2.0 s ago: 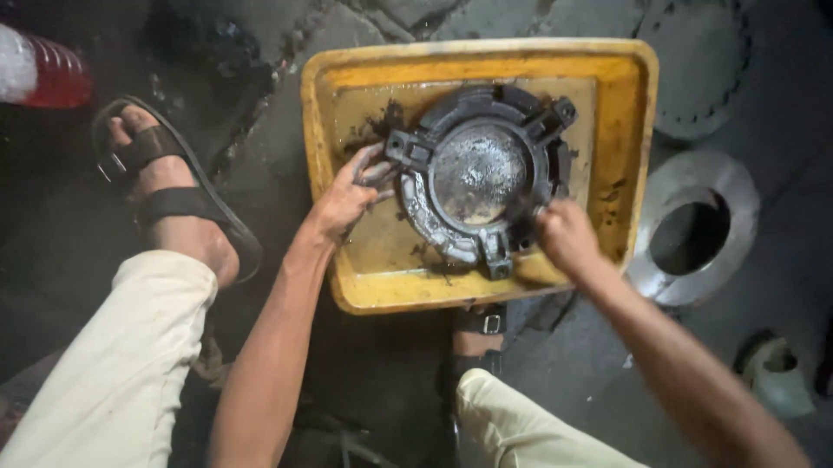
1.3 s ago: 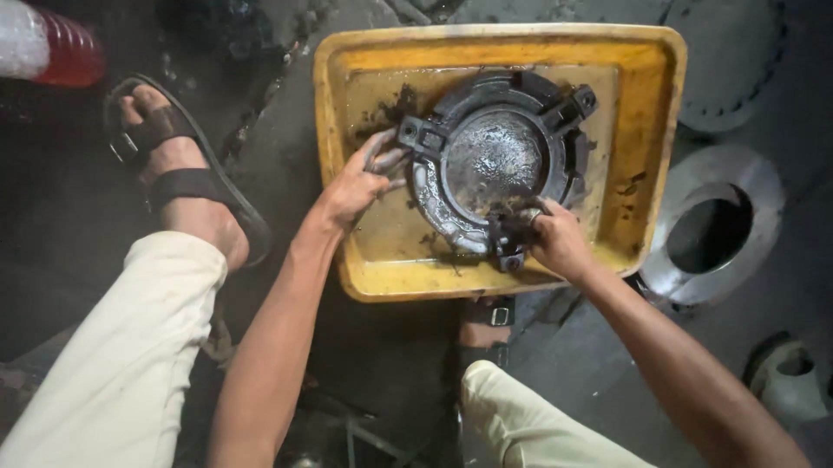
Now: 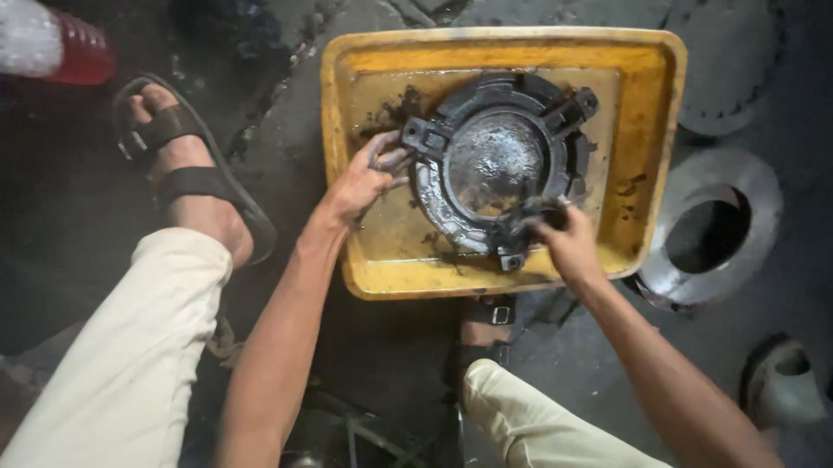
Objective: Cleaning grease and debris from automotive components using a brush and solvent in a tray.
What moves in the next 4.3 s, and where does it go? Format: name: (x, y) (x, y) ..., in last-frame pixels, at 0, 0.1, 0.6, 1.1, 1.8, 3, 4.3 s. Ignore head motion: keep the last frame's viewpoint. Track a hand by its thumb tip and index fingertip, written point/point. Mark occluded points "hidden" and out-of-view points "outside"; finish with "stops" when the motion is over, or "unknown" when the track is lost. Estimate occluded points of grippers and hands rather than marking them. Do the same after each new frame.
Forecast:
dark greasy scrubbing rag: (531, 220) (512, 235) (510, 235) (497, 248) (478, 218) (441, 189) (434, 189)
right hand: (530, 221)/(528, 213) (524, 239)/(525, 216) (499, 247)/(513, 240) (493, 260)/(484, 242) (485, 244)/(471, 224) (437, 205)/(426, 187) (437, 211)/(422, 184)

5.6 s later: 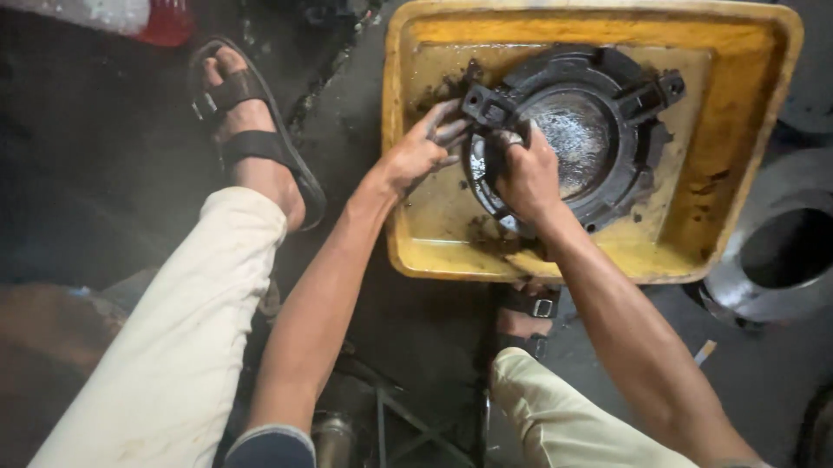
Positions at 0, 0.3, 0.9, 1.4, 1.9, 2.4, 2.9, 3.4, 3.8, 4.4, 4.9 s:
dark greasy scrubbing rag: (502, 146) (517, 204) (534, 210) (541, 211) (546, 204) (539, 202) (529, 198) (530, 205) (530, 207) (509, 182) (487, 171)
right hand: (494, 172)/(484, 144) (506, 219)/(495, 186) (539, 222)/(527, 202) (542, 232)/(530, 211) (529, 225)/(515, 211) (530, 227)/(520, 200) (523, 218)/(507, 202) (535, 225)/(523, 211) (524, 227)/(509, 208) (507, 194)/(501, 179) (490, 186)/(474, 165)

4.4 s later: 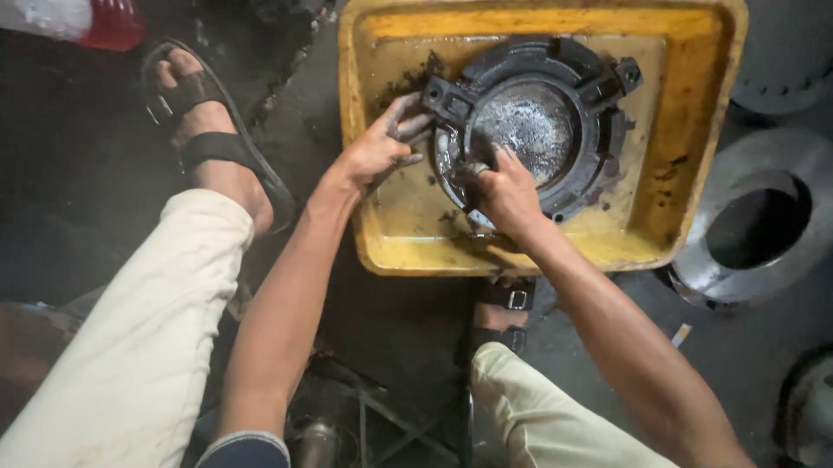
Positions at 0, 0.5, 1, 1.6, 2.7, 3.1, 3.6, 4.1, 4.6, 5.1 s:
dark greasy scrubbing rag: (475, 177) (451, 167) (447, 161) (458, 149) (556, 173) (559, 154) (540, 148) (532, 136) (532, 119) (549, 133)
right hand: (474, 189)/(467, 174) (455, 181)/(438, 162) (449, 180)/(431, 162) (456, 170)/(447, 140) (575, 153)/(562, 145) (559, 136)/(562, 134) (553, 101)/(544, 121) (550, 80)/(550, 123) (555, 81)/(528, 73) (556, 105)/(544, 89)

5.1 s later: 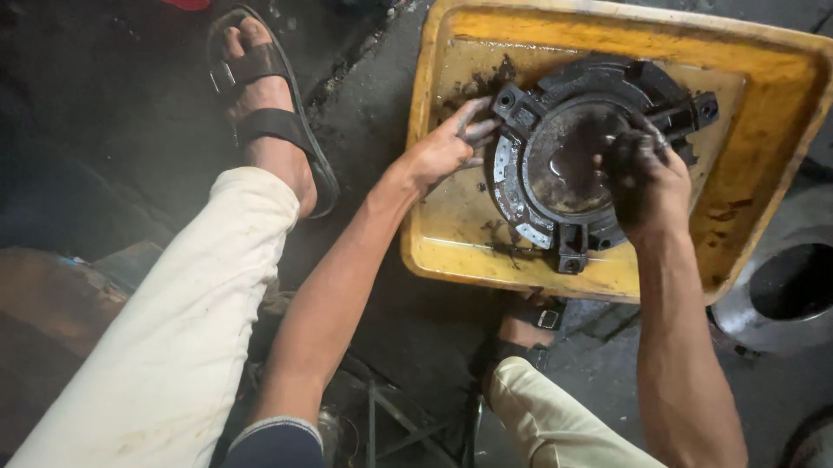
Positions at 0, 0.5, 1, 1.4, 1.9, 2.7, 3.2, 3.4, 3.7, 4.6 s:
dark greasy scrubbing rag: (627, 159) (533, 144) (520, 151) (526, 159) (546, 160) (546, 202) (663, 210) (653, 206) (629, 215) (664, 159)
right hand: (643, 132)/(631, 114) (531, 147)/(530, 124) (507, 173)/(506, 143) (517, 179)/(515, 152) (530, 182)/(539, 161) (568, 222)/(551, 206) (656, 219)/(667, 197) (639, 208)/(649, 198) (612, 223)/(621, 216) (639, 186)/(639, 165)

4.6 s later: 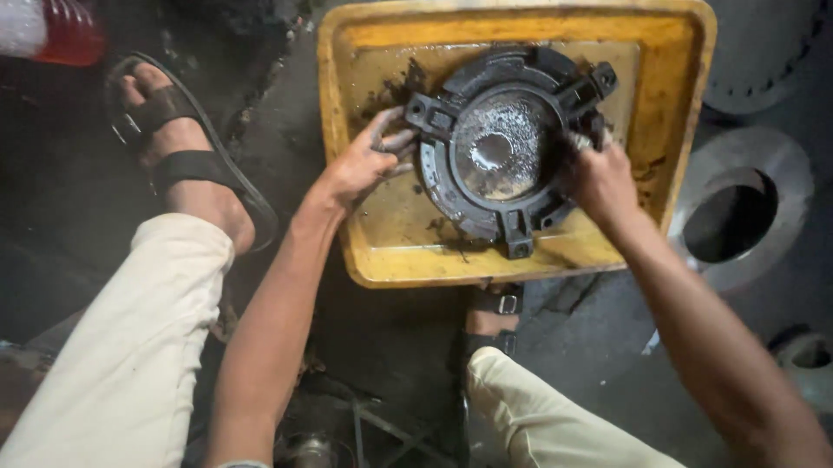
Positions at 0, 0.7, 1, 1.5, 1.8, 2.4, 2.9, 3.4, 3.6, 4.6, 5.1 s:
dark greasy scrubbing rag: (582, 135) (541, 105) (514, 89) (533, 90) (491, 124) (495, 119) (527, 161) (522, 147) (521, 171) (512, 167) (519, 153)
right hand: (566, 164)/(561, 145) (541, 103)/(547, 90) (509, 104)/(513, 94) (514, 115)/(521, 93) (506, 137)/(500, 124) (495, 129)/(499, 118) (551, 180)/(542, 185) (519, 170)/(507, 146) (526, 186)/(533, 178) (508, 180)/(509, 168) (515, 170)/(511, 153)

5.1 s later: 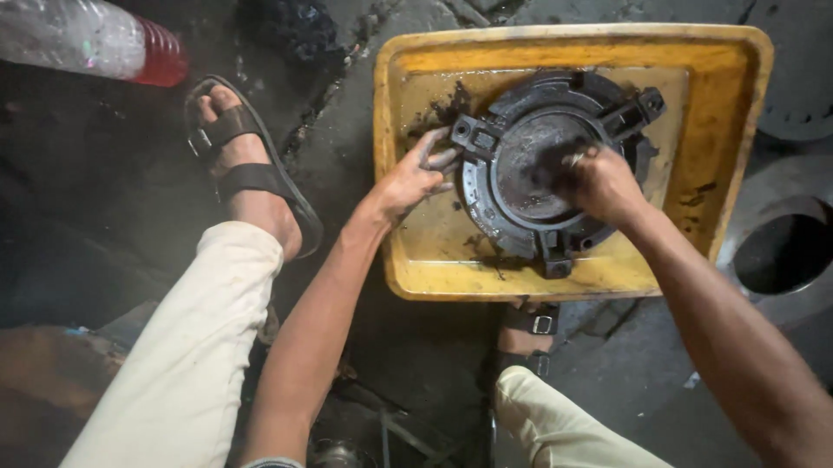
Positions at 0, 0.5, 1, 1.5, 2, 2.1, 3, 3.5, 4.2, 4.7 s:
dark greasy scrubbing rag: (558, 170) (556, 183) (562, 153) (522, 138) (506, 159) (511, 174) (521, 186) (515, 190) (505, 192) (506, 174)
right hand: (554, 187)/(551, 170) (566, 212)/(549, 202) (560, 167)/(557, 148) (511, 154)/(503, 138) (506, 187)/(489, 160) (522, 202)/(503, 182) (534, 219)/(525, 213) (533, 218)/(523, 211) (523, 216)/(514, 208) (516, 201)/(506, 192)

